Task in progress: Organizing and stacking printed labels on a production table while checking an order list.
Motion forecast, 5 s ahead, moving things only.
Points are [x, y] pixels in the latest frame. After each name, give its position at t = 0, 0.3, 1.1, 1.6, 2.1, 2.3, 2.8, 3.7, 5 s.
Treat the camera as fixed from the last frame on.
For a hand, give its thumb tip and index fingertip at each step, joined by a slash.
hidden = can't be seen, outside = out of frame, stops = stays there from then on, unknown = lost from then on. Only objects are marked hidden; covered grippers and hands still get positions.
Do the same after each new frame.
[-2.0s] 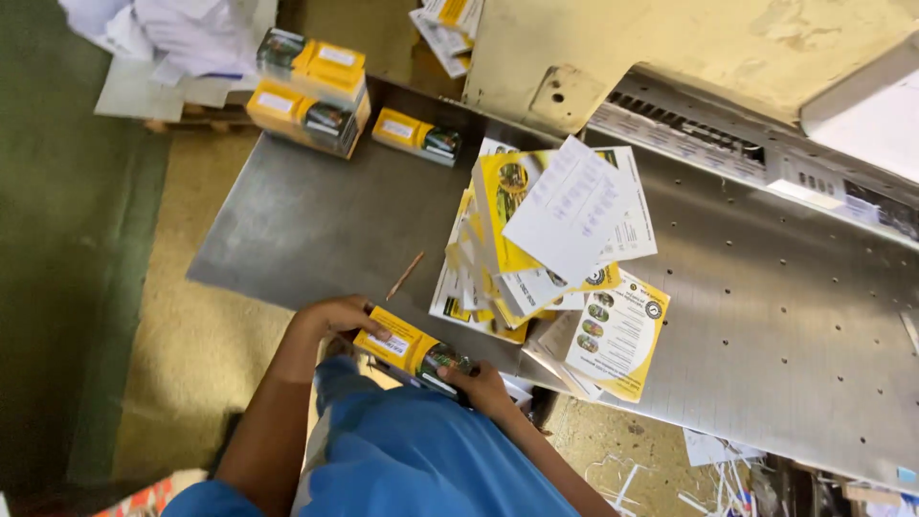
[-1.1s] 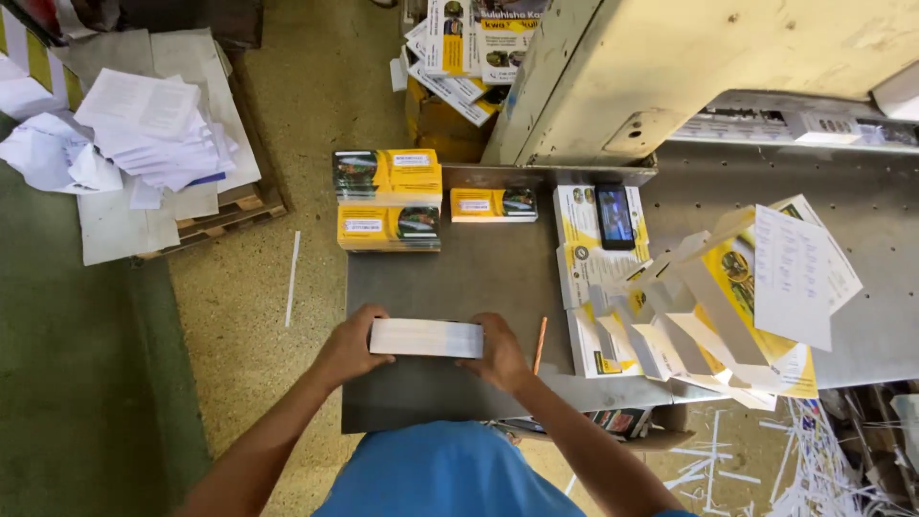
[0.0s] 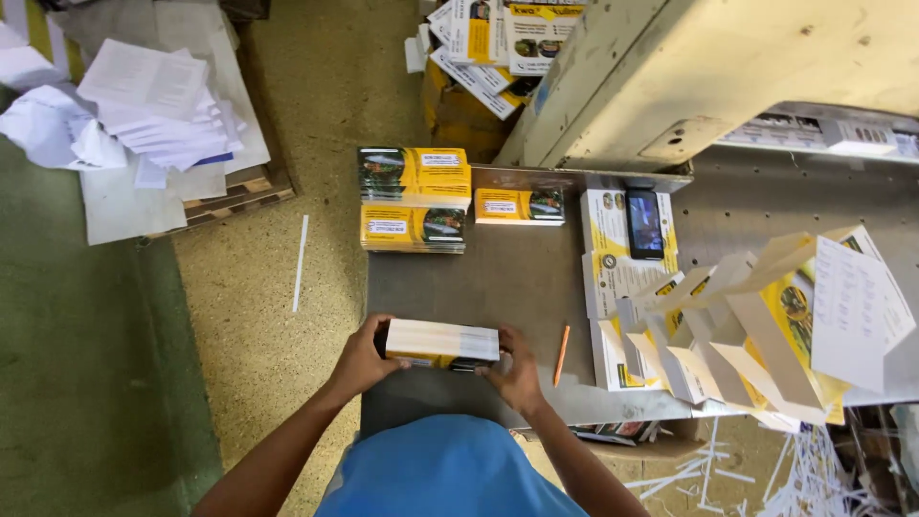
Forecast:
stack of yellow printed labels: [442, 345] [422, 319] [415, 296] [427, 294] [451, 304] stops
orange pen: [561, 353] [561, 353] [561, 353] [561, 353] [593, 356] [599, 353] [576, 378] outside outside
left hand: [409, 364]/[395, 320] [392, 327]/[376, 311] [392, 309]/[379, 301] [396, 309]/[372, 300] [397, 307]/[341, 265] [539, 284]/[517, 242] [800, 317]/[829, 320] [906, 426]/[893, 367] [908, 415]/[882, 352]
right hand: [477, 369]/[498, 327] [457, 320]/[462, 327] [451, 305]/[462, 305] [522, 324]/[545, 325] [554, 370]/[580, 368] [572, 374]/[600, 369] [560, 375]/[582, 378] outside [903, 286]/[898, 285]

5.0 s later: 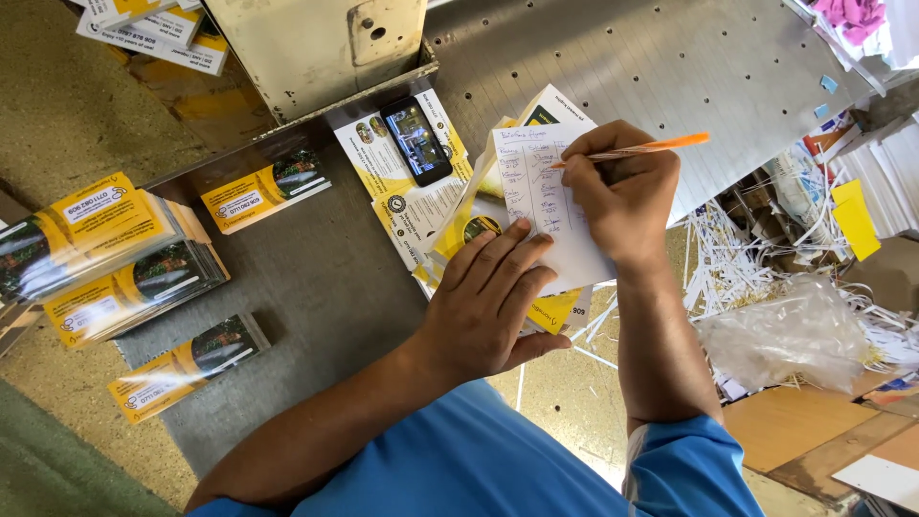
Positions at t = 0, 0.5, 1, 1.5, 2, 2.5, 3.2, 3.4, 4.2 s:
orange pen: [632, 149] [690, 269] [690, 298] [680, 298] [642, 488] [435, 378] [406, 327] [414, 330] [414, 330]
left hand: [580, 341]/[550, 272] [581, 351]/[550, 281] [585, 358]/[553, 292] [578, 356]/[556, 295] [577, 382]/[544, 304] [569, 388]/[552, 307] [383, 380]/[389, 380] [362, 375]/[363, 370] [281, 219]/[253, 208]
right hand: [576, 160]/[569, 162] [663, 235]/[642, 228] [623, 262]/[651, 267] [624, 261]/[645, 262] [586, 504]/[547, 479] [443, 388]/[448, 388] [411, 343]/[428, 351] [424, 336]/[440, 327] [302, 179]/[322, 151]

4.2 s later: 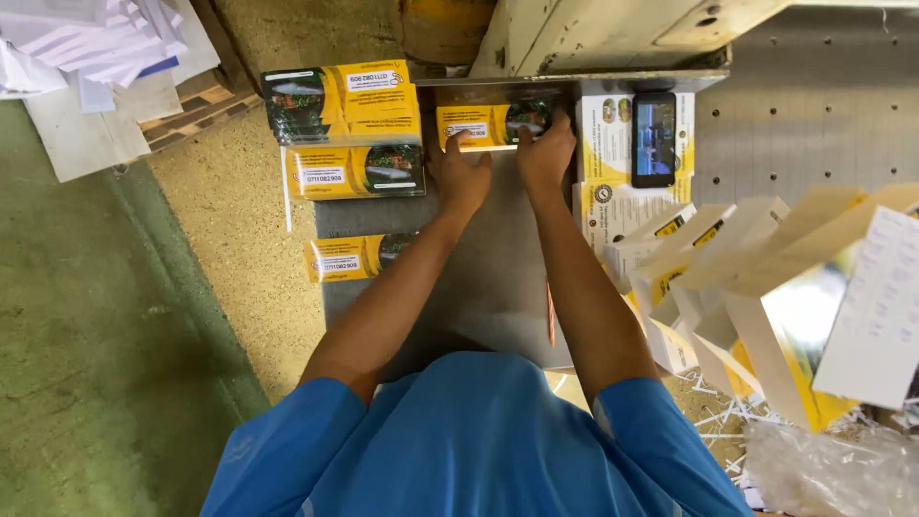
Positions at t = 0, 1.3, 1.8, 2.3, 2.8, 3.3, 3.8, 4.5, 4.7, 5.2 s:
thin stack of yellow printed labels: [495, 126] [361, 376] [384, 351] [394, 344] [411, 349] [585, 420] [839, 466] [843, 311] [837, 295] [854, 292]
left hand: [485, 160]/[467, 138] [335, 378]/[326, 360] [356, 361]/[345, 342] [365, 349]/[331, 317] [372, 358]/[357, 331] [531, 398]/[523, 388] [839, 445]/[853, 411] [784, 481]/[793, 473] [723, 457]/[746, 432] [468, 398]/[473, 378]
right hand: [523, 131]/[556, 113] [399, 370]/[413, 337] [438, 348]/[430, 331] [440, 350]/[449, 314] [453, 344]/[457, 322] [624, 437]/[628, 420] [804, 473]/[806, 460] [853, 351]/[836, 350] [839, 334]/[822, 344] [750, 387]/[760, 363]

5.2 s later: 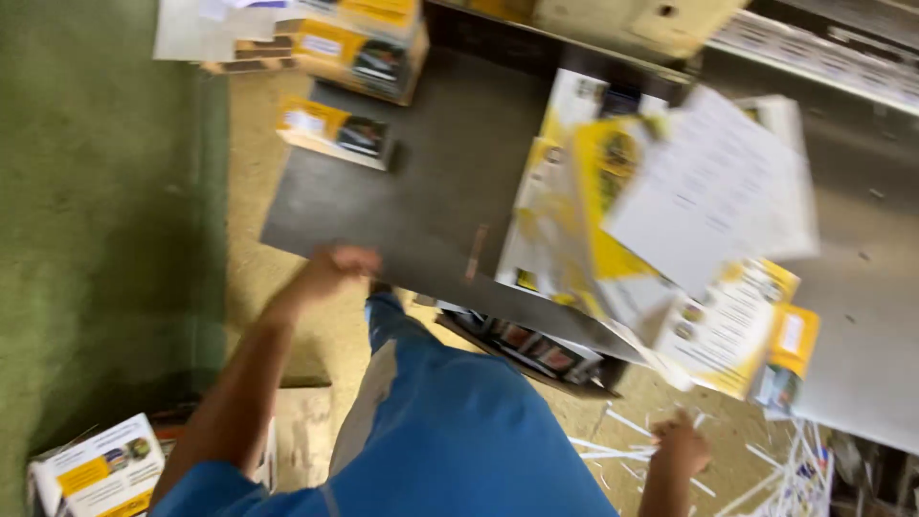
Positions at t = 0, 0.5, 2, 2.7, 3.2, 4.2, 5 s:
stack of yellow printed labels: [336, 132] [345, 143] [479, 110] [475, 58] stops
stack of yellow printed labels: [352, 57] [352, 57] [352, 57] [352, 57] [352, 57] [350, 64] [341, 196]
left hand: [364, 277]/[376, 262] [307, 142]/[306, 135] [410, 124]/[403, 107] [441, 87]/[427, 79] [404, 129]/[407, 121] [310, 50]/[305, 41] [308, 198]/[311, 191]
right hand: [658, 431]/[677, 412] [375, 160]/[403, 167] [477, 122]/[478, 126] [520, 58]/[502, 86] [470, 93]/[470, 112] [352, 60]/[371, 72] [336, 184]/[372, 199]

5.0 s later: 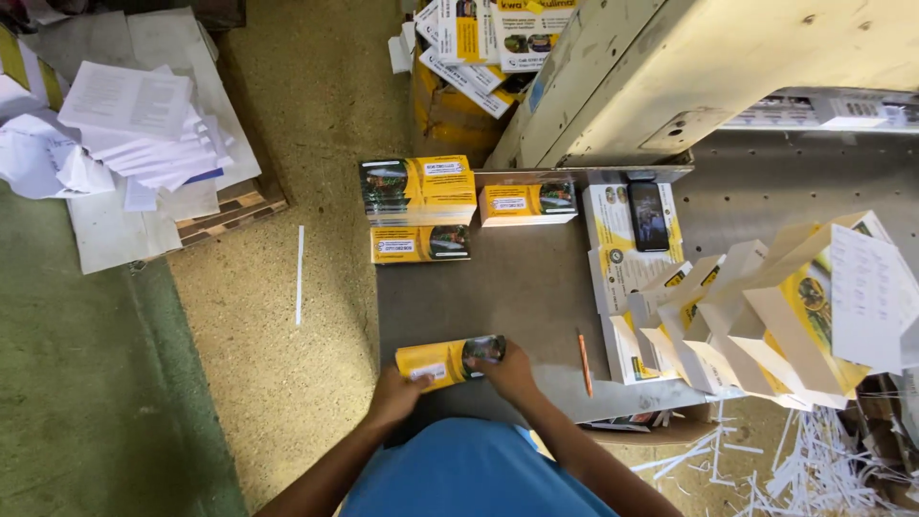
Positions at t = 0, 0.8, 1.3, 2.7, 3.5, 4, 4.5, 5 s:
stack of yellow printed labels: [449, 362] [467, 334] [460, 328] [463, 331] [464, 334] [468, 336] [469, 337] [469, 322]
left hand: [438, 382]/[425, 371] [447, 348]/[440, 331] [435, 345]/[411, 297] [436, 345]/[414, 311] [435, 345]/[410, 309] [447, 343]/[458, 319] [435, 354]/[445, 303] [448, 337]/[423, 302]
right hand: [462, 359]/[488, 354] [491, 340]/[502, 352] [476, 344]/[511, 309] [489, 354]/[518, 324] [490, 353]/[521, 320] [491, 354]/[517, 320] [491, 357]/[502, 321] [492, 341]/[520, 311]

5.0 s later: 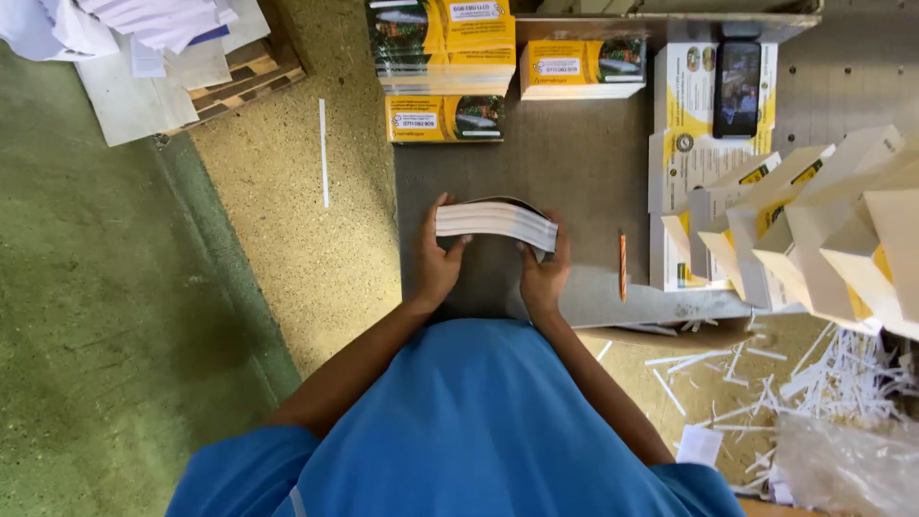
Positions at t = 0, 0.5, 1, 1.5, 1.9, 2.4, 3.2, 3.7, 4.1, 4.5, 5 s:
stack of yellow printed labels: [495, 221] [498, 234] [500, 233] [537, 228] [576, 169] [584, 118] [581, 116] [575, 120] stops
left hand: [471, 236]/[444, 195] [467, 243]/[441, 199] [461, 241]/[445, 201] [499, 231]/[481, 211] [543, 174]/[520, 166] [554, 137]/[529, 127] [553, 144]/[531, 121] [502, 234]/[508, 217] [428, 156]/[424, 138] [428, 141]/[424, 132] [461, 176]/[456, 166]
right hand: [519, 243]/[555, 213] [522, 258]/[558, 220] [525, 250]/[558, 219] [576, 232]/[582, 227] [611, 175]/[618, 167] [616, 127]/[627, 123] [623, 129]/[653, 112] [563, 148]/[566, 152] [500, 152]/[507, 151] [480, 137]/[501, 126] [474, 138]/[483, 128]

